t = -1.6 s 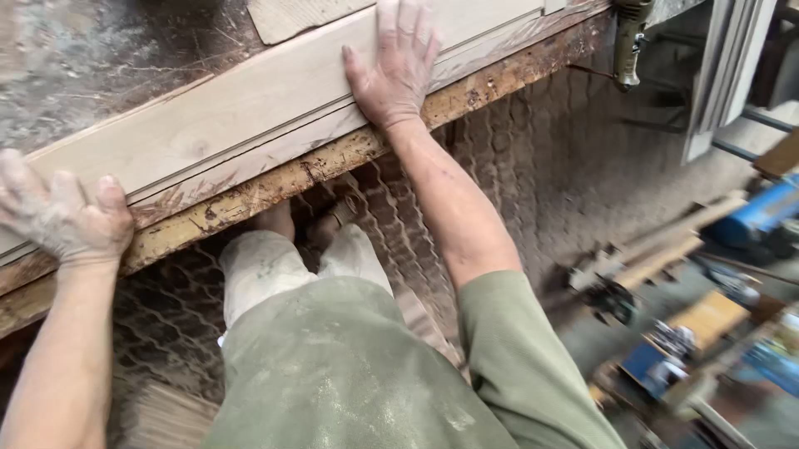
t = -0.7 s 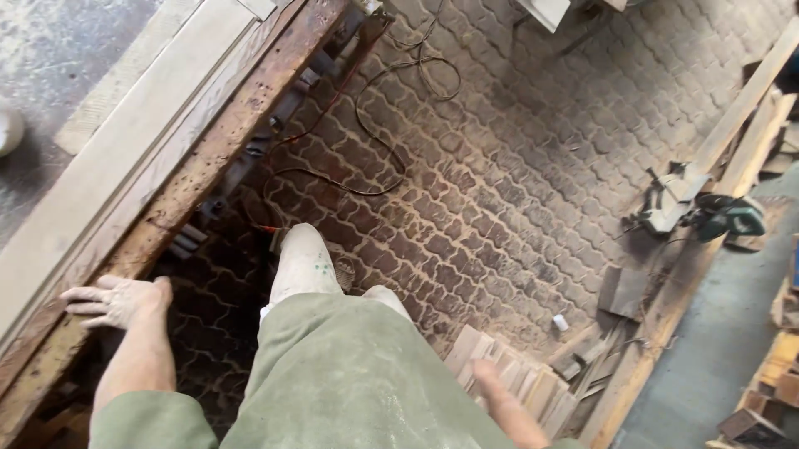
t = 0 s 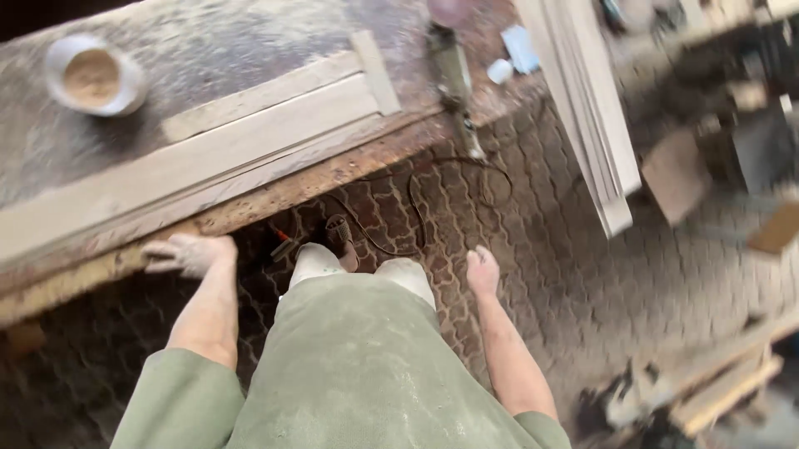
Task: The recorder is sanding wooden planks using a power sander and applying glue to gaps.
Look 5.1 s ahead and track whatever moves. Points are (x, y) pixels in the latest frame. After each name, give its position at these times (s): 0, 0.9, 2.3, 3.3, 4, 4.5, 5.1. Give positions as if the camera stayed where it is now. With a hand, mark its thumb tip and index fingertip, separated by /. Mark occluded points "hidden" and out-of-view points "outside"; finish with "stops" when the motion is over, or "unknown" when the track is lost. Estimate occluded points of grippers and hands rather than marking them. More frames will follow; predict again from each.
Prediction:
power disc sander: (452, 72) (456, 60) (247, 241) outside outside outside (183, 213)
left hand: (203, 253)/(171, 243) (373, 336)/(371, 349) (286, 316)/(278, 315) (38, 378)/(56, 363) outside outside (177, 232)/(180, 243)
right hand: (472, 255)/(477, 250) (435, 77)/(456, 60) (232, 275)/(238, 257) outside outside outside (161, 226)/(177, 215)

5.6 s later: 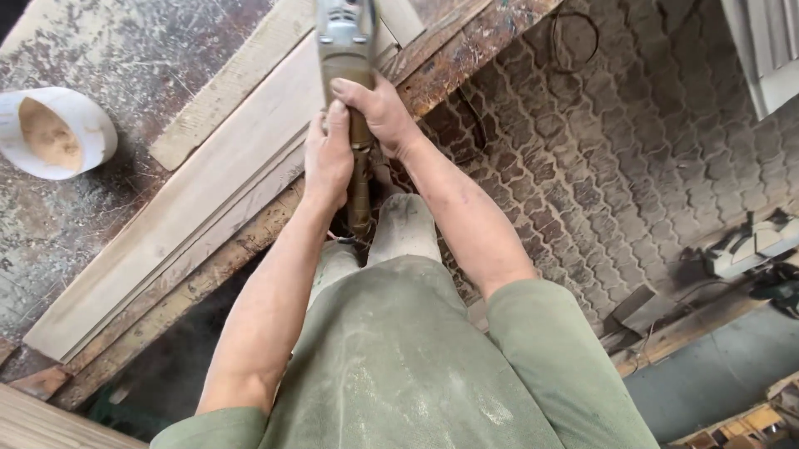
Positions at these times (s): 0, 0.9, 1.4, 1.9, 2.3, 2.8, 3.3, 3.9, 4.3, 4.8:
power disc sander: (348, 69) (368, 92) (127, 273) (1, 418) (62, 354) (295, 140) (130, 296) (27, 424) (165, 294) (315, 146)
left hand: (337, 103)/(348, 117) (372, 124)/(381, 128) (188, 267)/(213, 256) (42, 415)/(81, 388) (105, 359)/(133, 340) (334, 147)/(337, 143) (180, 297)/(207, 281) (68, 425)/(106, 397) (205, 301)/(223, 294) (351, 151)/(357, 141)
right hand: (336, 89)/(332, 74) (372, 108)/(361, 111) (185, 252)/(188, 245) (34, 415)/(43, 396) (90, 357)/(105, 332) (357, 109)/(347, 110) (198, 272)/(198, 266) (45, 435)/(67, 406) (197, 291)/(203, 271) (386, 103)/(358, 116)

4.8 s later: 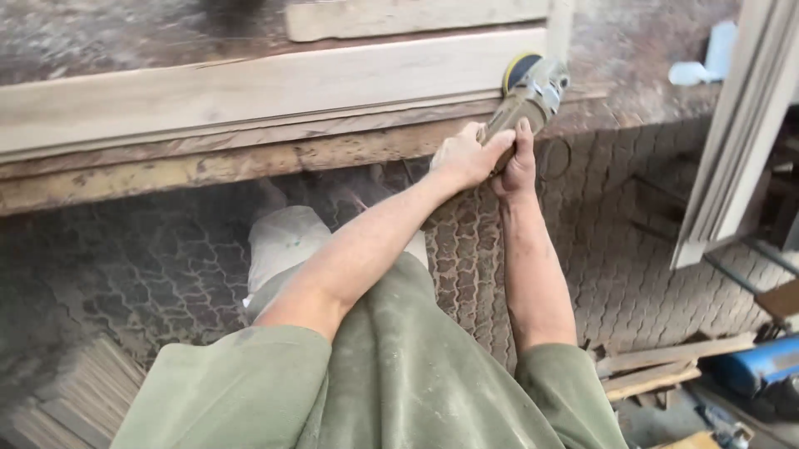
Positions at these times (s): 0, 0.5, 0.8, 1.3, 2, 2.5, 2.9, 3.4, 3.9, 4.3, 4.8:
power disc sander: (514, 115) (155, 176) outside (197, 183) (492, 201) (438, 255) (541, 206) (648, 51) (639, 45) stops
long pale grooved wooden plank: (256, 92) (256, 92) (256, 92) (256, 92) (256, 92) (256, 92) (256, 92) (256, 92) (268, 88) (222, 60) (116, 361)
left hand: (510, 136)/(486, 132) (135, 222)/(153, 222) outside (186, 221)/(197, 217) (465, 258)/(450, 217) (467, 326)/(463, 323) (374, 308)/(356, 298) (344, 317)/(323, 321) (339, 305)/(321, 305) (337, 337)/(331, 335) outside
right hand: (530, 119)/(494, 114) (153, 207)/(148, 198) outside (180, 208)/(192, 189) (479, 207)/(475, 198) (437, 335)/(427, 306) (512, 230)/(531, 201) (622, 62)/(671, 45) (313, 156)/(294, 111) (242, 105)/(270, 71) (140, 401)/(68, 370)

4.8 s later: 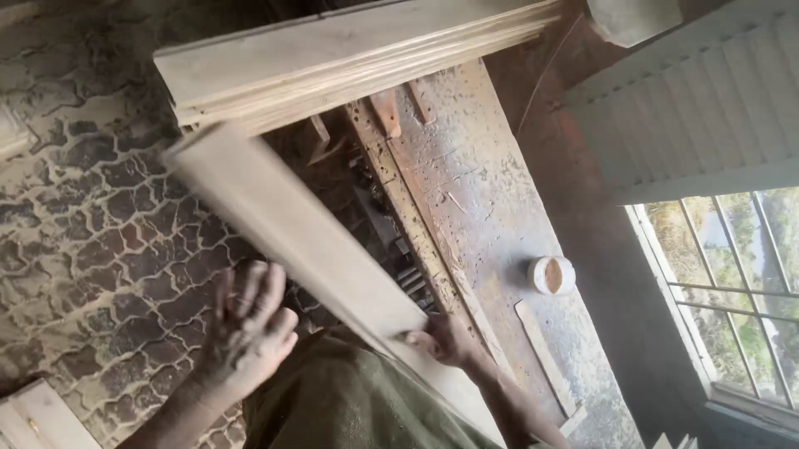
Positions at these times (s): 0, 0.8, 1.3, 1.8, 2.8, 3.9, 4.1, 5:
long pale grooved wooden plank: (343, 281) (371, 77) (433, 21) (417, 41) hidden hidden hidden hidden
white plastic cup of wood filler: (551, 276) (551, 276) (551, 276) (551, 276) (551, 276) (561, 278) (578, 292) (578, 286)
left hand: (296, 327)/(278, 317) (307, 126)/(292, 99) (330, 76)/(311, 40) (361, 127)/(360, 92) (319, 300)/(306, 290) (545, 273)/(535, 271) (572, 286)/(548, 277) (437, 405)/(419, 385)
right hand: (415, 336)/(423, 287) (408, 75)/(386, 29) (401, 110)/(413, 93) (362, 333)/(346, 332) outside outside outside outside

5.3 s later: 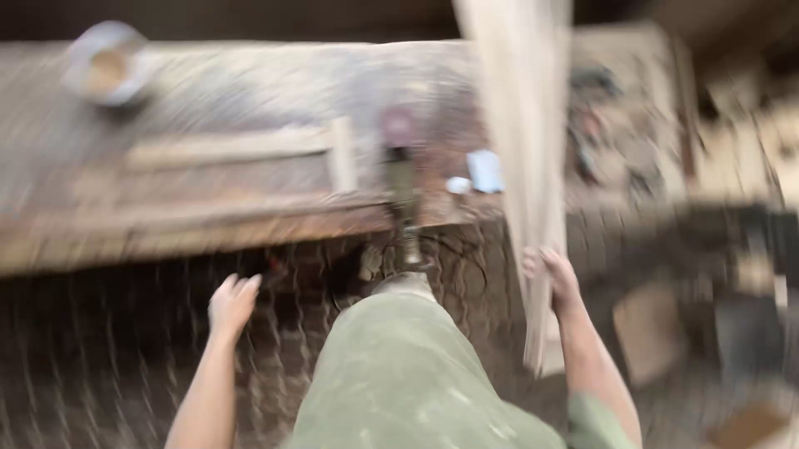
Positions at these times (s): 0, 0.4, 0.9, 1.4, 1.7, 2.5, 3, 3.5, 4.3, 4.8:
power disc sander: (401, 181) (401, 181) (401, 181) (401, 181) (401, 181) (401, 181) (401, 181) (401, 181) (407, 167) (266, 204)
long pinkish grooved wooden plank: (531, 137) (483, 118) (223, 263) (109, 187) (109, 201) (116, 185) (71, 195) (118, 204) stops
left hand: (253, 291)/(256, 276) (325, 423)/(320, 428) (290, 414)/(287, 417) (259, 400)/(257, 411) (250, 380)/(253, 395) (187, 357)/(190, 359) (43, 224)/(30, 225) (43, 212)/(17, 194) (219, 353)/(213, 360) (261, 288)/(268, 275)
right hand: (545, 248)/(542, 241) (543, 317)/(553, 263) (365, 301)/(338, 255) (241, 214)/(214, 174) (262, 223)/(238, 186) (225, 201)/(207, 174) (237, 184)/(233, 168) (212, 301)/(233, 287) (385, 179)/(412, 165) (236, 209)/(234, 196)

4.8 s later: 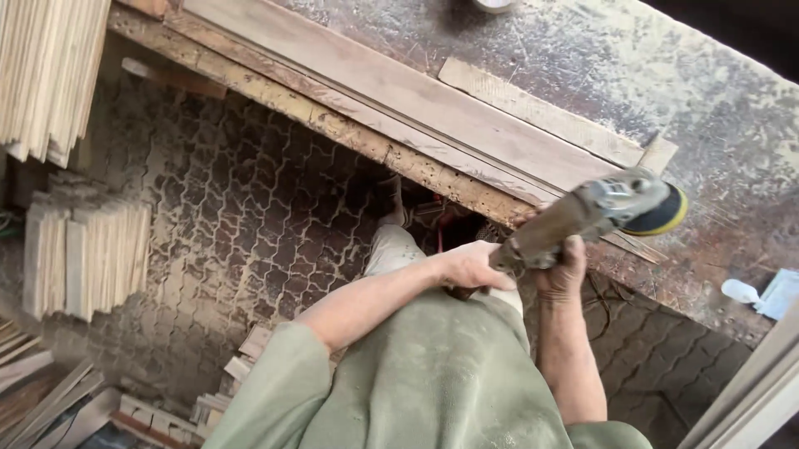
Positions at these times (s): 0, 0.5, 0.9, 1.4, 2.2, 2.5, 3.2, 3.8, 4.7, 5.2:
power disc sander: (577, 222) (433, 185) (409, 157) (537, 186) (567, 176) (432, 129) (578, 191) (237, 25) (402, 113) (579, 202)
left hand: (515, 295)/(513, 275) (387, 251)/(383, 240) (378, 176)/(393, 175) (517, 201)/(495, 201) (548, 188)/(531, 192) (412, 138)/(422, 153) (566, 204)/(539, 211) (221, 36)/(245, 58) (390, 116)/(391, 128) (567, 203)/(549, 213)
right hand: (566, 224)/(558, 200) (406, 179)/(427, 183) (392, 164)/(406, 153) (519, 188)/(523, 182) (546, 179)/(543, 169) (412, 134)/(418, 132) (562, 200)/(555, 188) (233, 43)/(247, 41) (389, 106)/(396, 109) (576, 215)/(579, 204)

